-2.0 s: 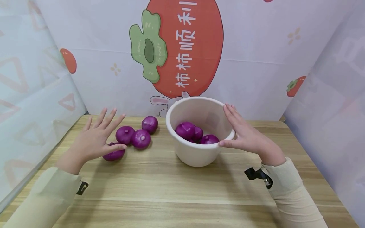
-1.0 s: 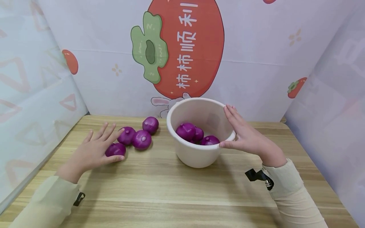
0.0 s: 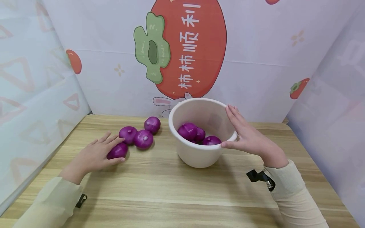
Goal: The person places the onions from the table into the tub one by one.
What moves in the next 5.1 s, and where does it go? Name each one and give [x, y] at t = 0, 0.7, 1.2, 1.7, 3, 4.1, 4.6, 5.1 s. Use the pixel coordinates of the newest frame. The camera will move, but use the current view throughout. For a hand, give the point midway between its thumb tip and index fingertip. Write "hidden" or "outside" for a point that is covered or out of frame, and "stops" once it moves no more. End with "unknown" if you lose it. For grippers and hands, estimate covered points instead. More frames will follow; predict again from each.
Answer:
purple onion: [117, 151] [117, 151] [118, 152] [118, 153] [113, 153] [113, 146] stops
left hand: [123, 150] [122, 151] [122, 152] [123, 154] [119, 154] [118, 148] [117, 146] [117, 144]

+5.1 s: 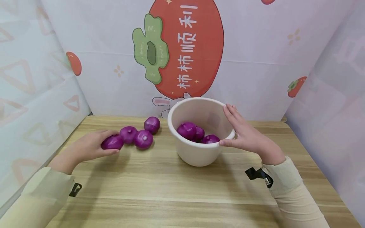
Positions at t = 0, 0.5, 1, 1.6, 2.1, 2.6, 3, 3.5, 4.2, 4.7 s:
purple onion: [112, 143] [113, 140] [115, 139] [123, 140] [133, 140] [140, 139] [144, 138] [150, 135] [167, 128] [177, 125]
left hand: [118, 144] [118, 141] [121, 140] [130, 141] [140, 142] [146, 143] [150, 141] [157, 139] [173, 132] [183, 129]

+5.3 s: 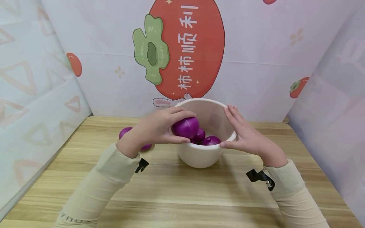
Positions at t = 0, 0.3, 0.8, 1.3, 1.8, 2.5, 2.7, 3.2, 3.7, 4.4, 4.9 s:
purple onion: [186, 127] [188, 127] [191, 127] [206, 143] stops
left hand: [192, 130] [195, 130] [197, 130] [195, 129] [193, 130] [187, 126] [186, 126] [180, 126] [171, 125] unknown

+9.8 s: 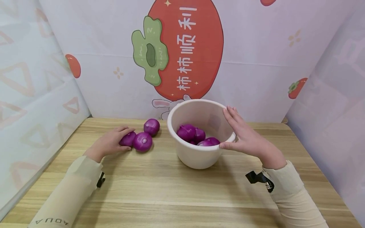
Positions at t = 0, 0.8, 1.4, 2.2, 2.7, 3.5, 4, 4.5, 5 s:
purple onion: [128, 139] [125, 139] [123, 138] [121, 136] [122, 135] [127, 131] [132, 129] [135, 125] [141, 123]
left hand: [131, 140] [129, 140] [126, 139] [125, 137] [125, 136] [131, 133] [137, 131] [139, 127] [145, 125]

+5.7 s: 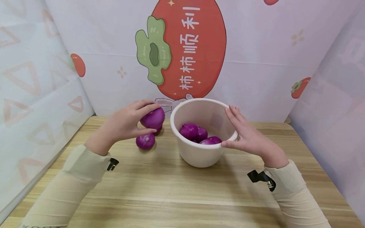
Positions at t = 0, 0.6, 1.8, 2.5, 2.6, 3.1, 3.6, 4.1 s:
purple onion: [152, 118] [163, 117] [187, 121] [195, 137] stops
left hand: [157, 120] [169, 119] [193, 124] [190, 126] [190, 127] [186, 129] [178, 127] [168, 127]

